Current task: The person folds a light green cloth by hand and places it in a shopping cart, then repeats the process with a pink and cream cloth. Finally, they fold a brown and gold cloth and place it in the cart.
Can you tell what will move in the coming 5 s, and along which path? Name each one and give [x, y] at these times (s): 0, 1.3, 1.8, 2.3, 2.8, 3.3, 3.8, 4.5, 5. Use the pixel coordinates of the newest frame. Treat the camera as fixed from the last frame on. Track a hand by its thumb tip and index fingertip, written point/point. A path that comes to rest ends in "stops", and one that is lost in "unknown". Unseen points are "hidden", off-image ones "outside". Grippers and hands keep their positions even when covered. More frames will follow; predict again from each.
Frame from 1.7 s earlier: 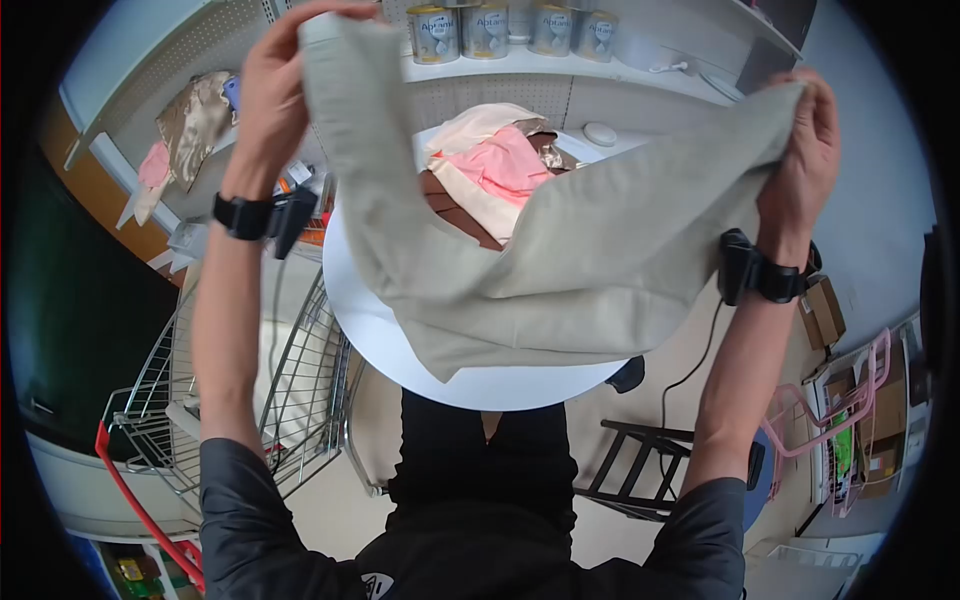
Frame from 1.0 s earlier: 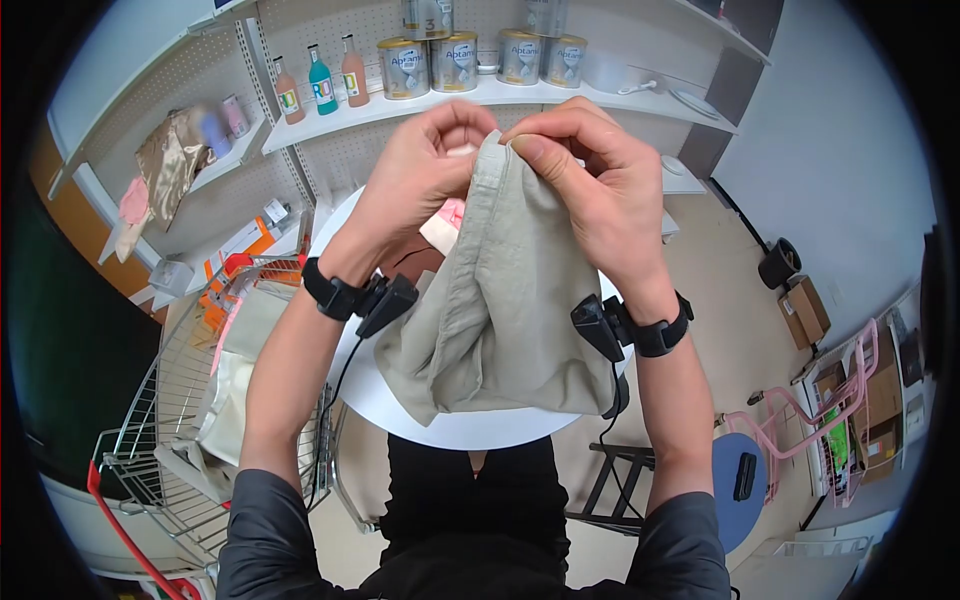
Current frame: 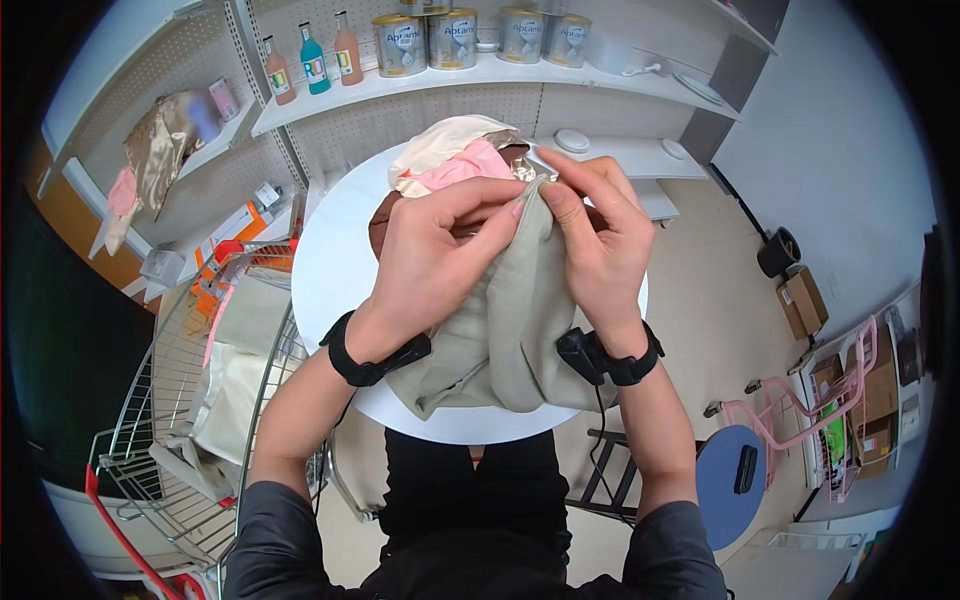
light green cloth: [507, 322] [538, 268] [523, 272] [510, 276] [499, 279] [496, 229] [497, 286] [493, 298] [499, 301]
left hand: [513, 213]/[523, 190] [374, 246]/[382, 216] unknown
right hand: [542, 189]/[538, 167] [719, 31]/[693, 37] unknown

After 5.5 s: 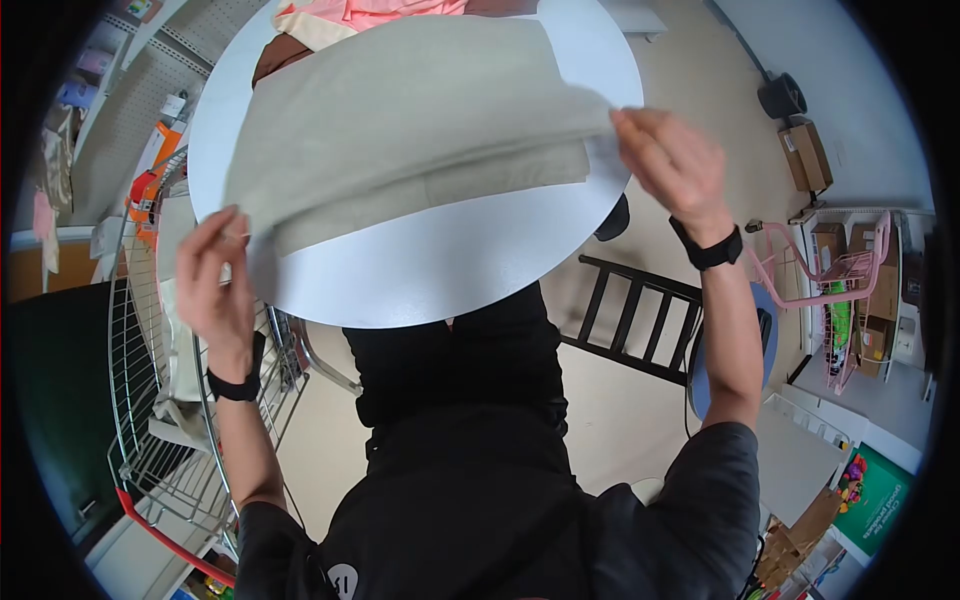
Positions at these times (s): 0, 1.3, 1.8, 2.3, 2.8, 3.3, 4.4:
light green cloth: [420, 120] [433, 172] [407, 211] [308, 292] [415, 171] [397, 176] [413, 174]
left hand: [241, 233]/[246, 219] [319, 318]/[300, 276] [287, 331]/[284, 323] [84, 295]/[83, 273] [273, 100]/[277, 108] [238, 254]/[247, 240] [251, 130]/[255, 122]
right hand: [627, 137]/[617, 118] [603, 246]/[582, 224] [599, 281]/[582, 271] [789, 165]/[779, 105] [550, 60]/[535, 48] [571, 227]/[568, 189] [288, 339]/[276, 321]

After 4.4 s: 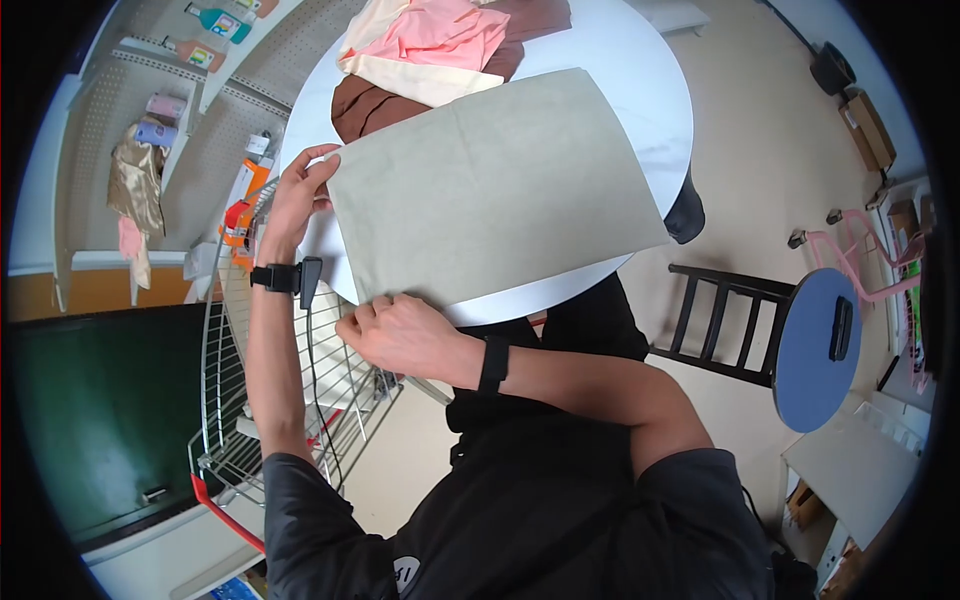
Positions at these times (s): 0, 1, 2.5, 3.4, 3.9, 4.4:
light green cloth: [487, 187] [567, 178] [558, 170] [576, 180] [578, 200] [530, 237]
left hand: [336, 158]/[339, 152] [580, 56]/[558, 62] [576, 264]/[589, 174] [502, 223]/[497, 136] [470, 191]/[464, 176] [437, 269]/[416, 302]
right hand: [377, 337]/[367, 320] [665, 227]/[648, 210] [662, 222]/[650, 193] [712, 178]/[709, 154] [691, 257]/[706, 219] [631, 219]/[639, 201]

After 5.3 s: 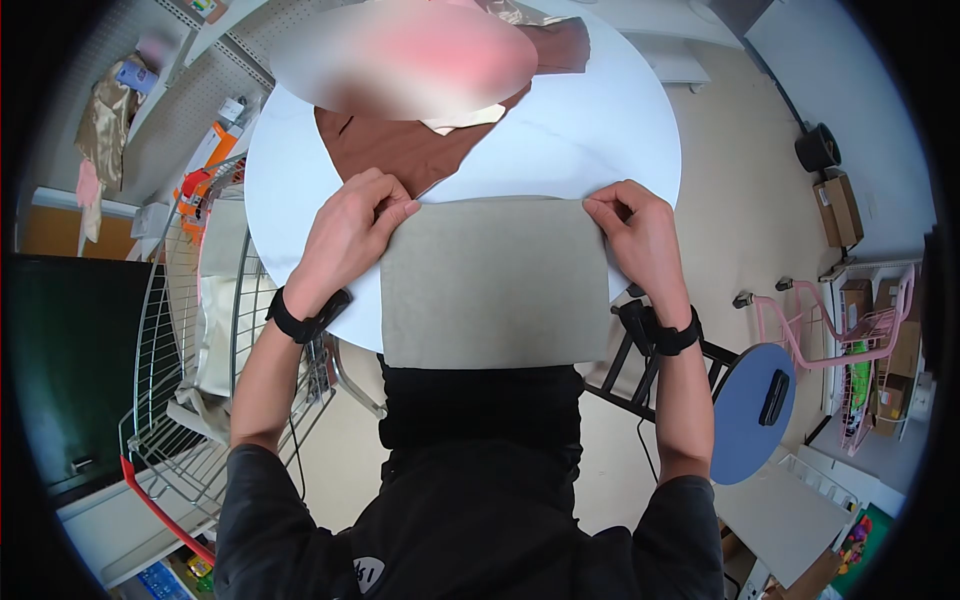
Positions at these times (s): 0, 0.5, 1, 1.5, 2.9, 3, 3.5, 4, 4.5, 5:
light green cloth: [495, 282] [484, 288] [473, 292] [440, 362] [367, 366] [320, 348] [93, 306] [158, 240] [133, 237] [133, 237]
pink and cream cloth: [442, 57] [442, 57] [442, 57] [442, 57] [442, 57] [442, 57] [442, 57] [442, 57] [442, 57] [428, 23]
left hand: [412, 206]/[396, 208] [390, 220]/[379, 199] [418, 363]/[428, 315] [379, 390]/[401, 373] [307, 358]/[317, 304] [265, 350]/[277, 308] [103, 276]/[108, 277] [172, 221]/[178, 219] [225, 141]/[223, 128] [356, 91]/[376, 27]
right hand: [593, 203]/[597, 202] [601, 206]/[608, 198] [605, 354]/[566, 315] [590, 403]/[549, 373] [541, 210]/[532, 229] [532, 226]/[522, 235] [544, 223]/[536, 232] [555, 217]/[551, 225] [500, 170]/[506, 148] [427, 80]/[420, 69]

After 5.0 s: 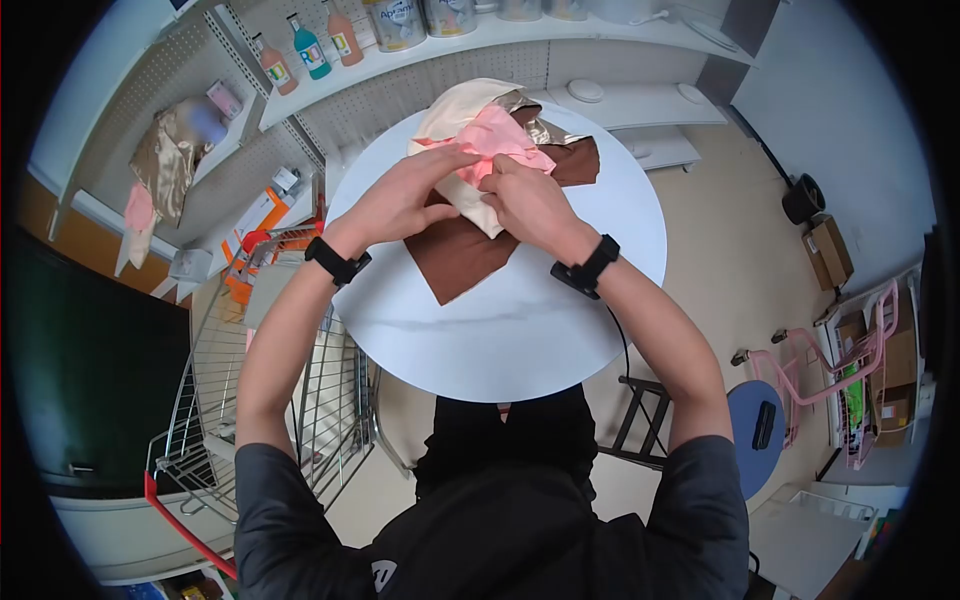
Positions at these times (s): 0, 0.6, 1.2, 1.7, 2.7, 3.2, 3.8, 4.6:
pink and cream cloth: [483, 142] [516, 217] [537, 275] [549, 308] [523, 122] [530, 291] [491, 271] [499, 295]
left hand: [457, 206]/[472, 162] [416, 261]/[412, 243] [279, 294]/[269, 287] [400, 381]/[416, 350] unknown
right hand: [497, 200]/[491, 190] [738, 248]/[738, 248] [808, 309]/[809, 304] [788, 302]/[782, 291] unknown

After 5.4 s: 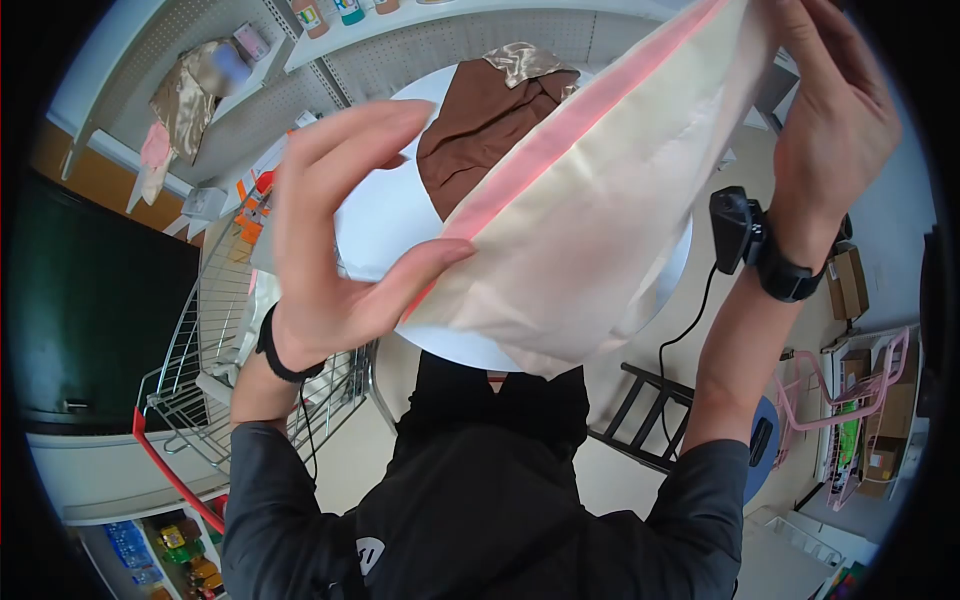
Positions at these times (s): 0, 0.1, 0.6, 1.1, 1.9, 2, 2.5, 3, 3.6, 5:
pink and cream cloth: [593, 217] [601, 206] [692, 187] [714, 207] [727, 233] [724, 233] [666, 139] [593, 127] [541, 198] [520, 262]
left hand: [471, 251]/[433, 128] [472, 298]/[437, 170] [554, 152]/[549, 65] [601, 182]/[630, 150] [616, 240]/[632, 208] [602, 236]/[612, 215] outside unknown

